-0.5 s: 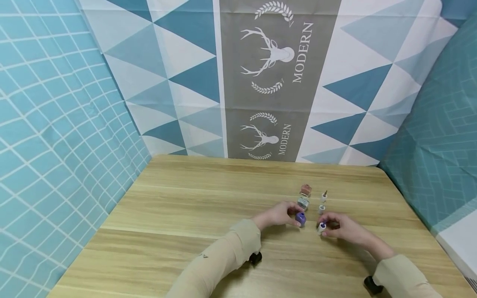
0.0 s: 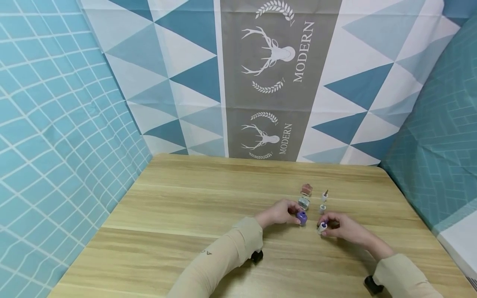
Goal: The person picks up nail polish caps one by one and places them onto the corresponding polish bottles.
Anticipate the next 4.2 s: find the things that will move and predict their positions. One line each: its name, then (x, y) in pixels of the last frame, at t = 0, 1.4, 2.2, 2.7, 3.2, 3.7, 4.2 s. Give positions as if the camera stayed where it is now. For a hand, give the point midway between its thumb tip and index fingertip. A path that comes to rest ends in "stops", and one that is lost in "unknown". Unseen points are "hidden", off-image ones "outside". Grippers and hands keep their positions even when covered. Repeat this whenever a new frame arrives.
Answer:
purple nail polish bottle: (302, 218) (281, 208) (263, 207) (265, 216) (267, 215) (271, 216) (272, 215)
white cap with purple brush: (323, 227) (332, 200) (323, 184) (314, 187) (308, 191) (302, 195) (296, 197)
left hand: (299, 220) (277, 212) (260, 212) (263, 220) (265, 218) stops
right hand: (317, 231) (326, 206) (321, 190) (314, 190) (309, 194) (301, 199) (294, 200)

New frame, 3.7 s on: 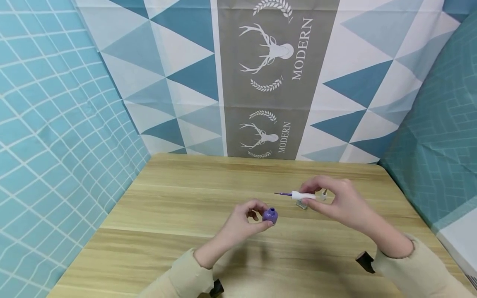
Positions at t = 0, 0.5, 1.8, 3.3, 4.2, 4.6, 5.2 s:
purple nail polish bottle: (270, 216) (271, 215) (273, 217) (277, 217) stops
white cap with purple brush: (300, 195) (295, 197) (292, 202) (281, 202) stops
left hand: (267, 220) (268, 219) (270, 221) (274, 219) (277, 214) stops
right hand: (299, 199) (293, 200) (288, 204) (275, 202) (277, 199) stops

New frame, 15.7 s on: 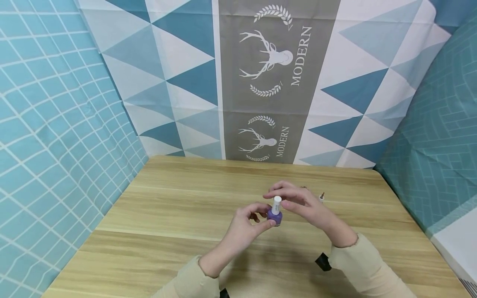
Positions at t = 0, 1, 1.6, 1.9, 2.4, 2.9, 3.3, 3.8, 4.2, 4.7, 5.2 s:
purple nail polish bottle: (275, 217) (276, 218) (277, 219) (278, 220) (277, 219) (278, 220) (276, 220) (277, 219) (271, 213) (255, 198) (240, 188)
white cap with purple brush: (277, 204) (279, 207) (279, 207) (279, 207) (279, 206) (280, 207) (279, 206) (279, 205) (271, 200) (253, 186) (239, 178)
left hand: (272, 218) (273, 219) (275, 222) (275, 223) (274, 220) (276, 221) (275, 221) (274, 221) (269, 214) (252, 200) (237, 189)
right hand: (270, 202) (273, 209) (274, 210) (271, 208) (269, 203) (272, 208) (272, 208) (271, 205) (286, 187) (317, 191) (332, 204)

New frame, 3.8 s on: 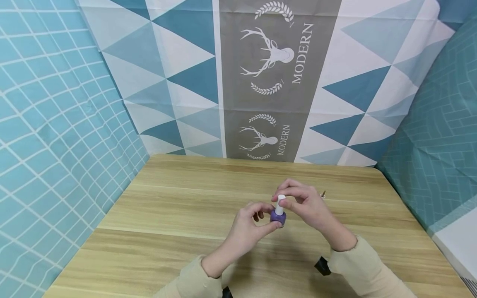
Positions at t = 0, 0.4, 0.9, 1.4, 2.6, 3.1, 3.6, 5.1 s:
purple nail polish bottle: (278, 218) (272, 212) (256, 197) (241, 186) (234, 179) (232, 182) stops
white cap with purple brush: (280, 204) (271, 199) (254, 185) (240, 176) (234, 171) stops
left hand: (275, 220) (270, 213) (253, 199) (238, 187) (230, 180) (228, 182) (228, 183) (261, 193)
right hand: (272, 204) (287, 186) (318, 189) (334, 203) (320, 215) stops

